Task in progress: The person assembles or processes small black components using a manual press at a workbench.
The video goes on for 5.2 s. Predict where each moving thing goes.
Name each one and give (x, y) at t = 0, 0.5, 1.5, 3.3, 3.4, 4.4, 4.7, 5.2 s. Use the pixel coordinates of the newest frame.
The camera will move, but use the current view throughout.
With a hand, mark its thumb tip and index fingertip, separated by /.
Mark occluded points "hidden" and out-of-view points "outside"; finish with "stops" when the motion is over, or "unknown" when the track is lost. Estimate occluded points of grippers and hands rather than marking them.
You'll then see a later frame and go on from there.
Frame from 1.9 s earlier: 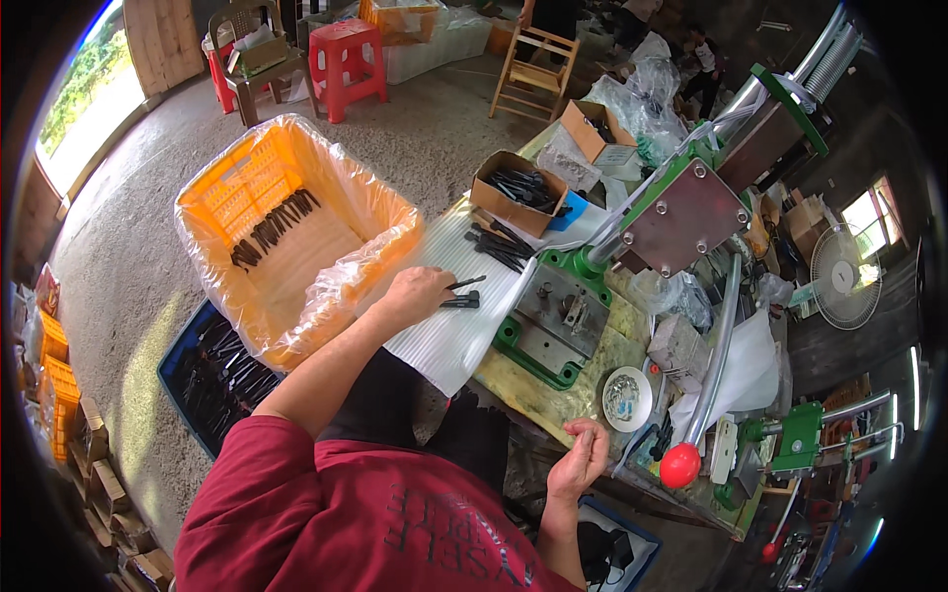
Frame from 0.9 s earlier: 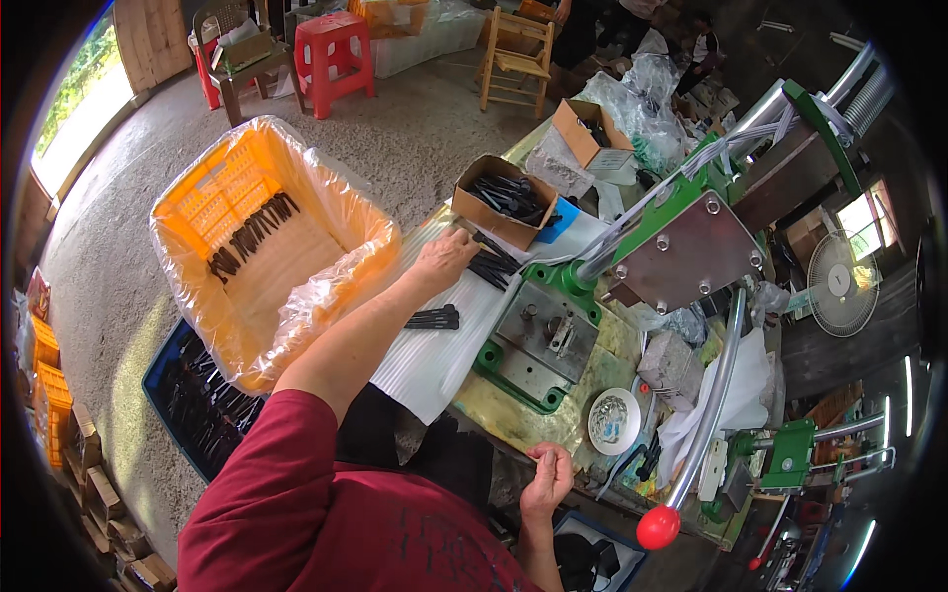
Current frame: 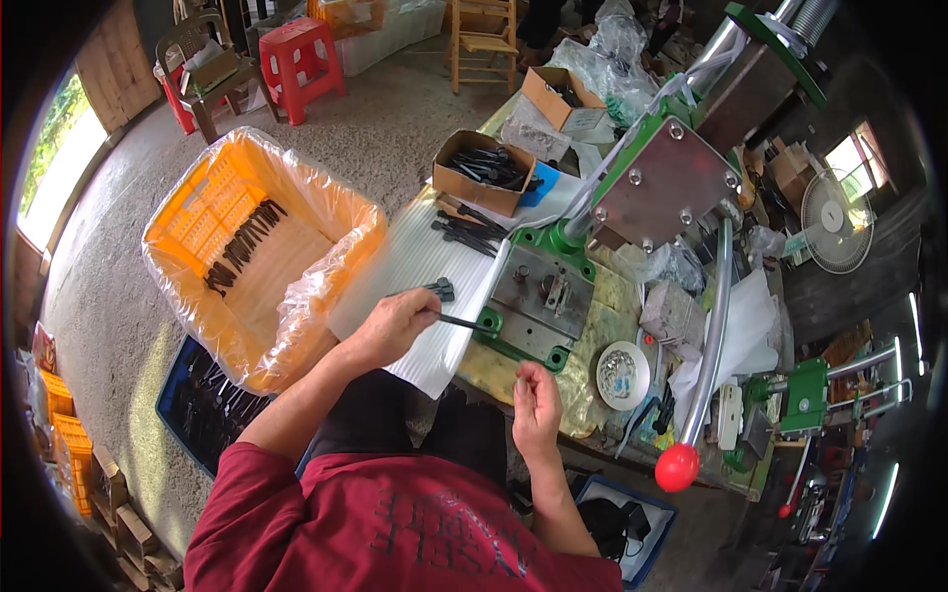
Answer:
slim black plastic handle: (456, 321) (487, 370) (488, 375) (486, 371) (486, 370) (480, 348) stops
left hand: (434, 314)/(433, 308) (466, 362)/(475, 353) (497, 383)/(501, 384) (493, 385)/(499, 380) (493, 385)/(499, 381) (489, 361)/(499, 356) (489, 363)/(500, 362) (496, 366)/(501, 371)
right hand: (523, 379)/(521, 374) (518, 386)/(514, 388) (585, 396)/(582, 394) (624, 385)/(627, 377) (621, 386)/(624, 378) (515, 388)/(526, 378) stops

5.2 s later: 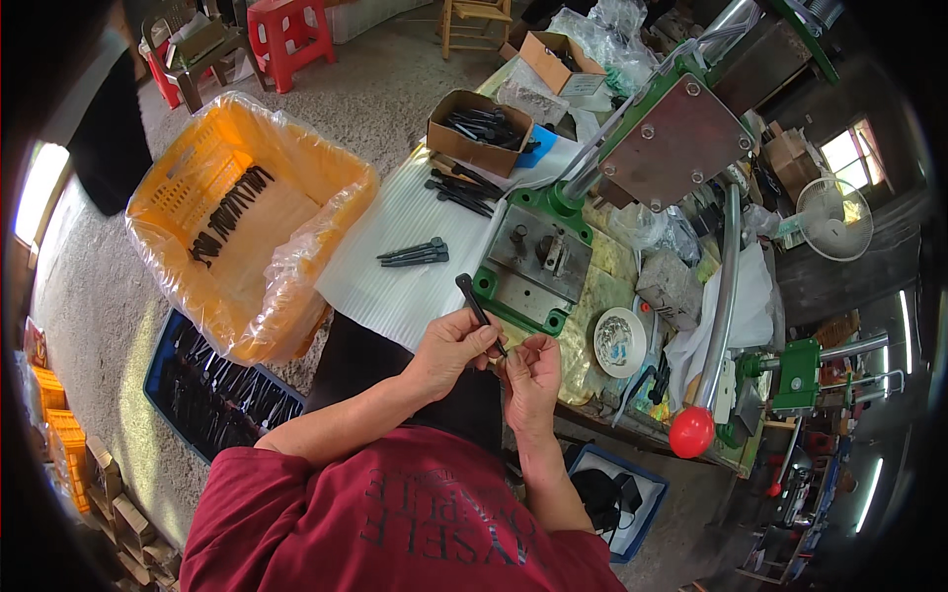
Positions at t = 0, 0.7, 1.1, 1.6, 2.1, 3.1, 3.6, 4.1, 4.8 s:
slim black plastic handle: (480, 314) (475, 311) (471, 298) (491, 224) (541, 220) (556, 235) (563, 226) stops
steel press lever with red knob: (723, 314) (723, 314) (723, 314) (723, 314) (723, 314) (723, 314) (733, 297) (750, 292) (727, 305)
left hand: (495, 329)/(500, 334) (487, 321)/(493, 322) (489, 311)/(494, 310) (502, 235)/(505, 236) (544, 230)/(544, 225) (547, 237)/(549, 232) (551, 237)/(558, 226) stops
right hand: (513, 349)/(527, 340) (512, 345)/(527, 336) (514, 335)/(528, 328) (530, 363)/(537, 357) (534, 367)/(539, 363) (607, 379)/(604, 374) (701, 461)/(695, 422) (701, 485)/(687, 449) (662, 434)/(664, 433)

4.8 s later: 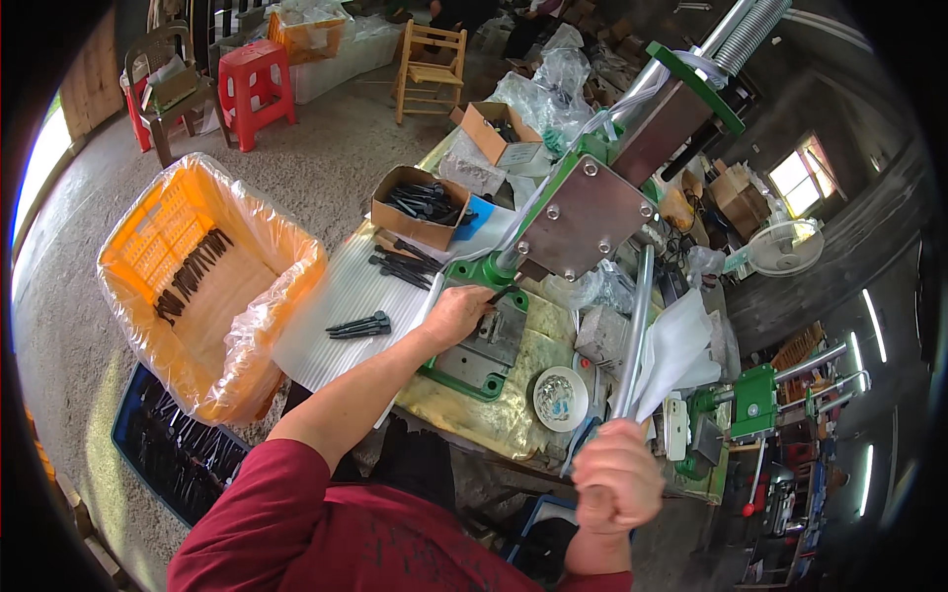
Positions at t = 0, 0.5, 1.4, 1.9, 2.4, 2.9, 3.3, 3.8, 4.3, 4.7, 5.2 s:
slim black plastic handle: (498, 297) (499, 299) (500, 291) (446, 270) (359, 305) (370, 309) hidden hidden hidden hidden (357, 315)
slim black plastic handle: hidden hidden hidden hidden hidden hidden hidden hidden (414, 281) (410, 281) (425, 392)
steel press lever with red knob: (631, 363) (606, 352) (632, 358) (631, 372) (636, 369) stops
left hand: (491, 308)/(493, 296) (493, 306)/(494, 296) (497, 300)/(494, 294) (450, 288)/(451, 284) (350, 318)/(351, 305) (357, 318)/(357, 308) (394, 285)/(397, 276) (406, 280)/(413, 270) (404, 280)/(408, 276) (399, 283)/(400, 276) (403, 390)/(407, 382)
right hand: (579, 480)/(588, 479) (520, 441)/(540, 447) (565, 479)/(574, 472) (593, 503)/(595, 473) (652, 490)/(662, 456) (577, 448)/(575, 438) (537, 435)/(538, 425) (511, 430)/(510, 425) (500, 440)/(500, 432) (493, 444)/(493, 439) (458, 414)/(463, 404)

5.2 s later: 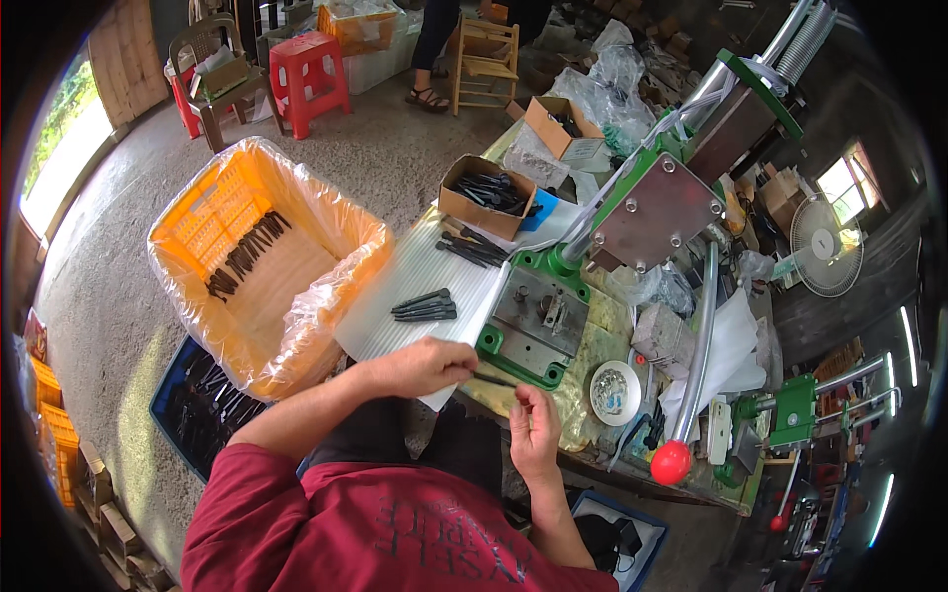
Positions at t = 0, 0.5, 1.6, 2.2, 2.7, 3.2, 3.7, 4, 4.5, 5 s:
slim black plastic handle: (489, 379) (483, 405) (480, 392) stops
left hand: (467, 375)/(471, 368) (478, 406)/(488, 396) (489, 407)/(491, 409) (486, 410)/(491, 410) stops
right hand: (520, 402)/(525, 392) (510, 415)/(508, 415) (628, 400)/(628, 398) (618, 393)/(620, 392) (618, 395)/(620, 391) (620, 397)/(621, 392) (625, 398)/(625, 389) (624, 397)/(626, 388) (619, 398)/(618, 394) (619, 398)/(621, 396)

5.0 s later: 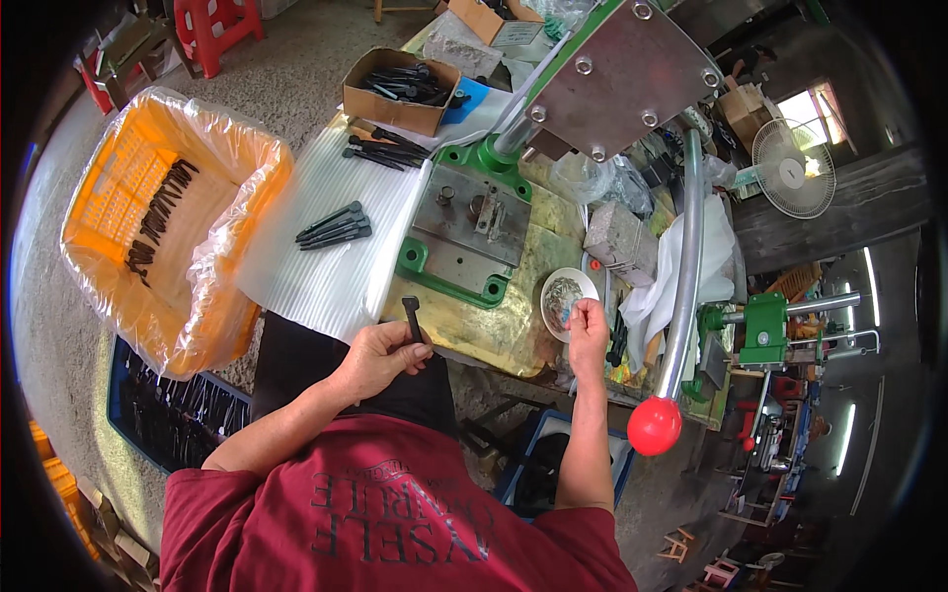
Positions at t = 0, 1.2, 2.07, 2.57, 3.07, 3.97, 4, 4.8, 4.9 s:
slim black plastic handle: (415, 326) (422, 303) (411, 295) (433, 192) (468, 190) (482, 197) (482, 198) (496, 190) (497, 191)
steel press lever with red knob: (690, 281) (690, 281) (690, 281) (690, 281) (690, 281) (690, 281) (690, 281) (710, 275) (712, 281)
left hand: (425, 347)/(429, 346) (426, 317)/(439, 318) (422, 311)/(430, 311) (443, 204)/(447, 206) (476, 194)/(477, 188) (481, 200)/(484, 189) (481, 203)/(483, 191) (491, 199)/(490, 187) (494, 198)/(490, 187)
right hand: (573, 308)/(576, 306) (457, 342)/(471, 329) (458, 331)/(467, 322) (473, 338)/(478, 334) (477, 346)/(481, 343) (529, 347)/(527, 342) (544, 347)/(542, 342) (651, 493)/(635, 430) (669, 490)/(643, 431)

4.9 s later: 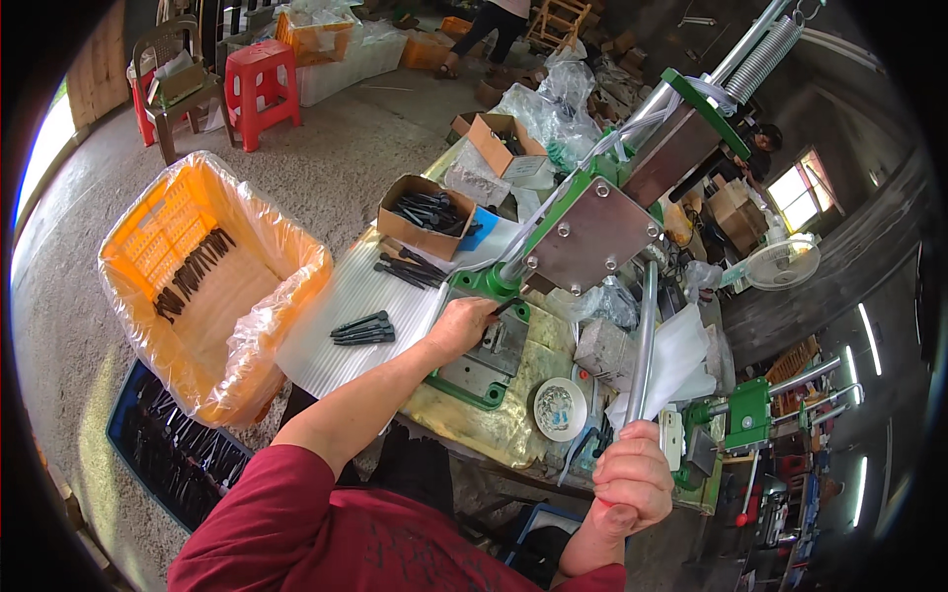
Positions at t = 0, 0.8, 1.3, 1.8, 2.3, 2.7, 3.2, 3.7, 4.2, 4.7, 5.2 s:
slim black plastic handle: (501, 309) (501, 307) (496, 309) (503, 305) (413, 288) (366, 343) stops
slim black plastic handle: hidden hidden hidden hidden hidden hidden hidden (407, 279) (414, 311) (427, 416) (433, 423)
steel press lever with red knob: (641, 373) (601, 355) (635, 363) (618, 368) (631, 375) (628, 383) (636, 382) (640, 376) stops
left hand: (498, 317)/(495, 307) (494, 317)/(494, 307) (493, 317)/(495, 305) (496, 314)/(496, 304) (410, 300)/(407, 290) (359, 348)/(360, 339) (366, 335)/(363, 324) (400, 283)/(405, 273) (400, 316)/(403, 308) (427, 426)/(434, 406) (442, 435)/(449, 426)
right hand: (622, 520)/(606, 486) (527, 433)/(535, 439) (592, 478)/(595, 480) (543, 462)/(556, 466) (590, 489)/(591, 473) (617, 482)/(614, 467) (648, 493)/(649, 461) (601, 445)/(587, 436) (508, 428)/(508, 422) (465, 419)/(468, 417) (464, 433)/(453, 435)

